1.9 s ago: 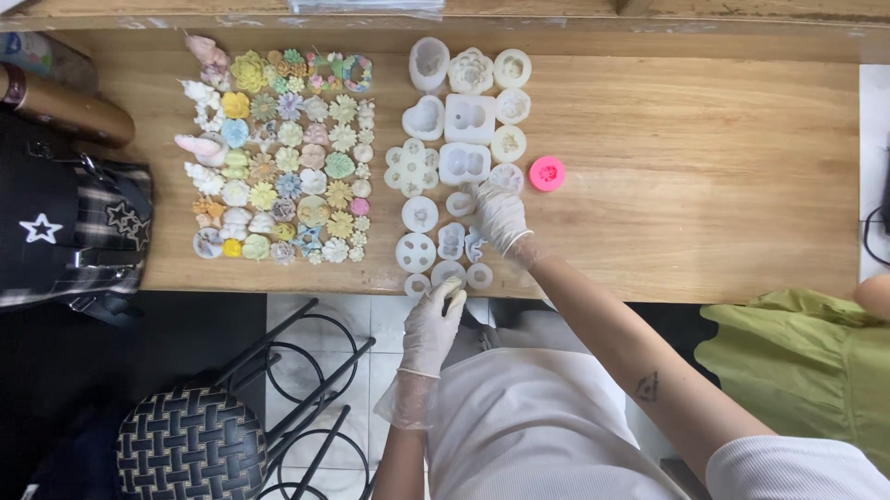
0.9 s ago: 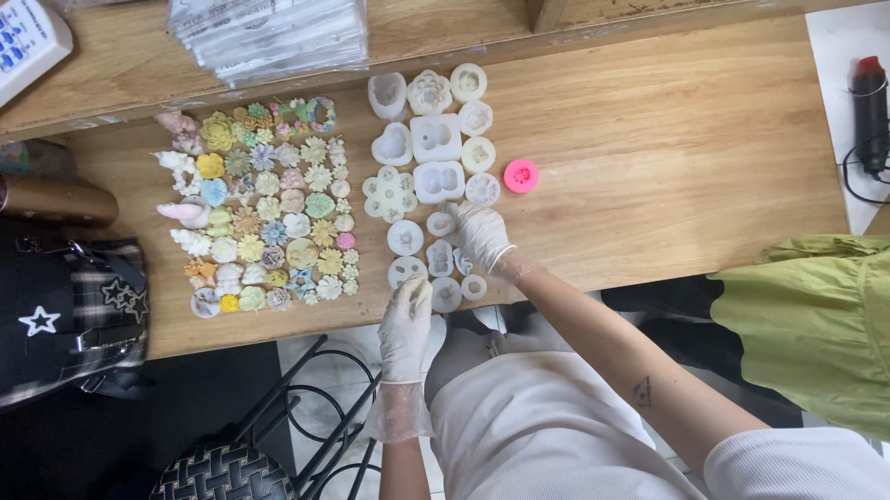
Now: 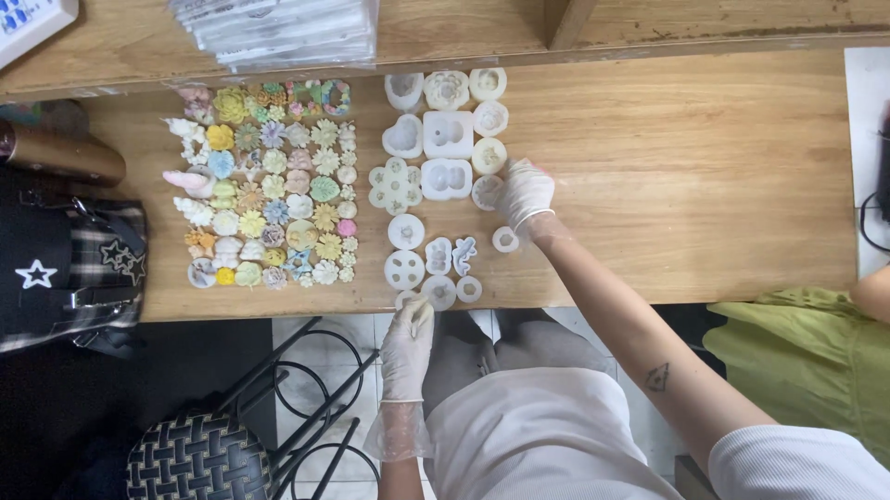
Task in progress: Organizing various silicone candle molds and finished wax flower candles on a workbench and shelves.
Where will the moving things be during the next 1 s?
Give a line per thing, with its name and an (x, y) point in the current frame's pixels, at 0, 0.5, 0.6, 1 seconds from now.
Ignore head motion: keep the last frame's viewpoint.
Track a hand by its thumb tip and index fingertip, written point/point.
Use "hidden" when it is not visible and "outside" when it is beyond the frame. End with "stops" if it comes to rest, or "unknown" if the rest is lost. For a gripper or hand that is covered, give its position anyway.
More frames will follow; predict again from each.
round white flower-pattern mold: (487, 193) (480, 185) (461, 196) (429, 207)
right hand: (488, 184)/(508, 174) (478, 194)/(497, 187) (462, 201)/(487, 199) (428, 221)/(451, 207)

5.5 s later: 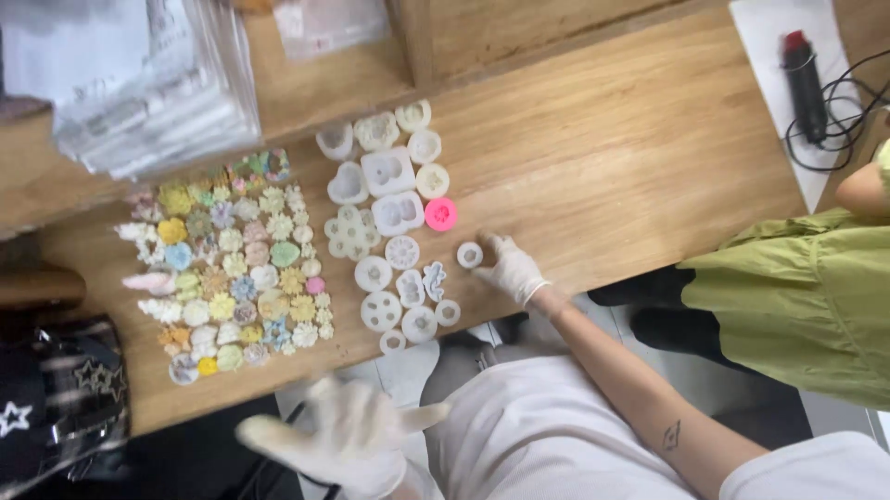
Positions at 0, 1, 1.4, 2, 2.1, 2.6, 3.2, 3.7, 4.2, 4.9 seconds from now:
small white round mold: (470, 254) (433, 251) (406, 234) (474, 251) (464, 243) stops
tiny white cup mold: hidden hidden hidden hidden hidden hidden hidden (417, 239) (406, 231) (390, 229)
left hand: (419, 486)/(446, 455) (427, 359)/(424, 345) (425, 358)/(420, 344) (448, 334)/(448, 319) (458, 324)/(454, 310) (487, 319)/(484, 304) (439, 328)/(434, 317) (447, 333)/(444, 327) (423, 345)/(422, 339) (443, 333)/(439, 324)
right hand: (476, 272)/(483, 234) (435, 267)/(436, 237) (401, 246)/(412, 230) (469, 270)/(480, 223) (475, 250)/(490, 220) outside outside (425, 247)/(425, 242) (410, 238)/(409, 228) (507, 179)/(512, 167)

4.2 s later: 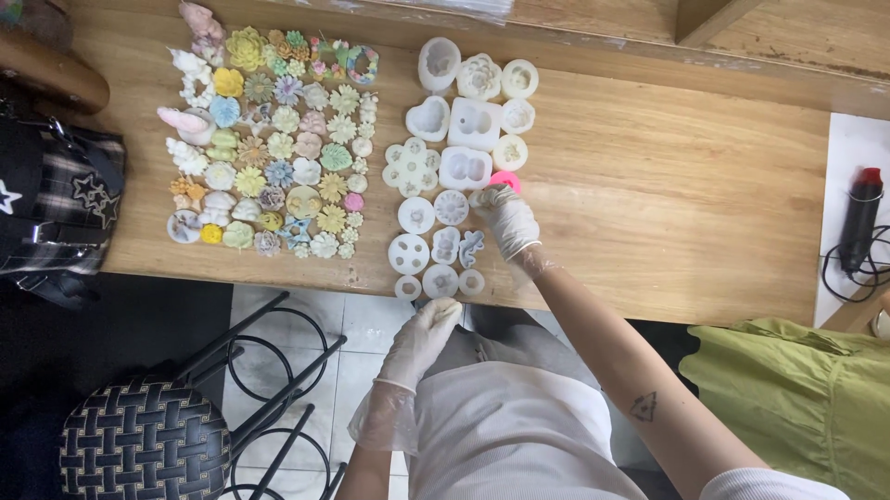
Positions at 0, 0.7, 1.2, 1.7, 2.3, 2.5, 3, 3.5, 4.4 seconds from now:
tiny white cup mold: (477, 200) (493, 186) stops
left hand: (457, 313)/(452, 306) (483, 309)/(477, 299) (491, 304)/(488, 299) (477, 311)/(470, 304) (486, 325)/(480, 322) (479, 327)/(473, 324) stops
right hand: (477, 209)/(480, 199) (682, 189)/(707, 180) unknown

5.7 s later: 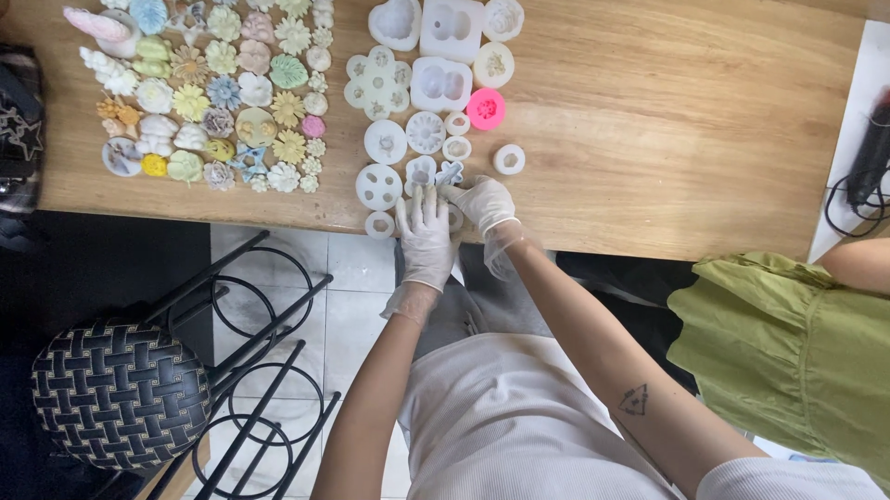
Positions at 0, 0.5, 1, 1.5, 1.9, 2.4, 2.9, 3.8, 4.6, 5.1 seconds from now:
small white round mold: (509, 160) (509, 160) (509, 160) (509, 160) (509, 160) (490, 146) (485, 166) stops
small blue-gray irregular mold: (449, 175) (452, 176) (452, 181) (449, 182) (450, 200) stops
round pink mold: hidden hidden hidden hidden hidden hidden outside outside (486, 211) (486, 200)
left hand: (450, 230)/(438, 198) (455, 235)/(445, 201) (457, 235)/(442, 203) (458, 237)/(444, 203) (470, 245)/(445, 195) (466, 243)/(436, 205) (480, 248)/(451, 209) (458, 260)/(433, 234) (436, 251)/(411, 229) (435, 255)/(412, 231)
right hand: (440, 190)/(465, 188) (442, 180)/(466, 197) (454, 178)/(465, 189) (455, 195)/(453, 185) (502, 180)/(526, 140) (476, 161)/(496, 153) (519, 190)/(527, 165) outside (474, 231)/(496, 188) (475, 216)/(505, 178)

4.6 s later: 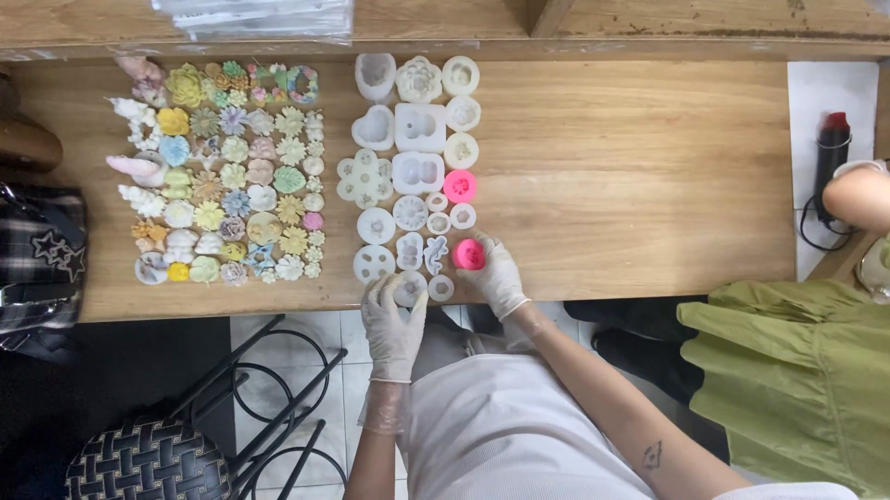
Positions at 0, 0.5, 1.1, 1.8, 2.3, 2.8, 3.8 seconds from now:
translucent cream bulb mold: outside outside outside outside (507, 135) (468, 267) (463, 267)
left hand: (425, 296)/(399, 279) (424, 300)/(400, 280) (429, 299)/(407, 279) (441, 301)/(422, 282) (409, 304)/(386, 293) (427, 292)/(409, 277) (429, 293)/(413, 277)

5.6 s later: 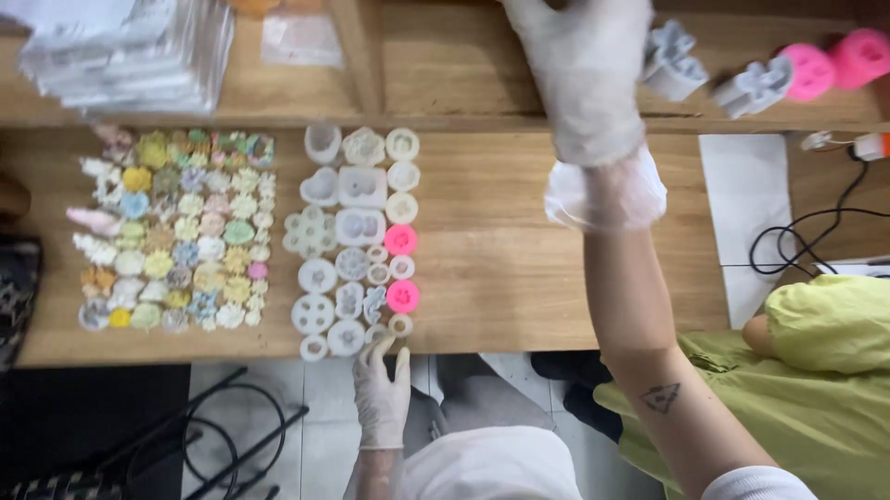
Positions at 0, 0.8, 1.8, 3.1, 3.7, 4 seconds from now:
small coral-pink mold: hidden (411, 326) (397, 354) (395, 341) stops
tall gray figure mold: (673, 61) (673, 61) (673, 61) (673, 61) (479, 183) hidden
left hand: (406, 353)/(387, 339) (392, 347)/(413, 343) (381, 360)/(401, 355) (426, 336)/(450, 324) (439, 318)/(455, 302) (427, 320)/(441, 304)

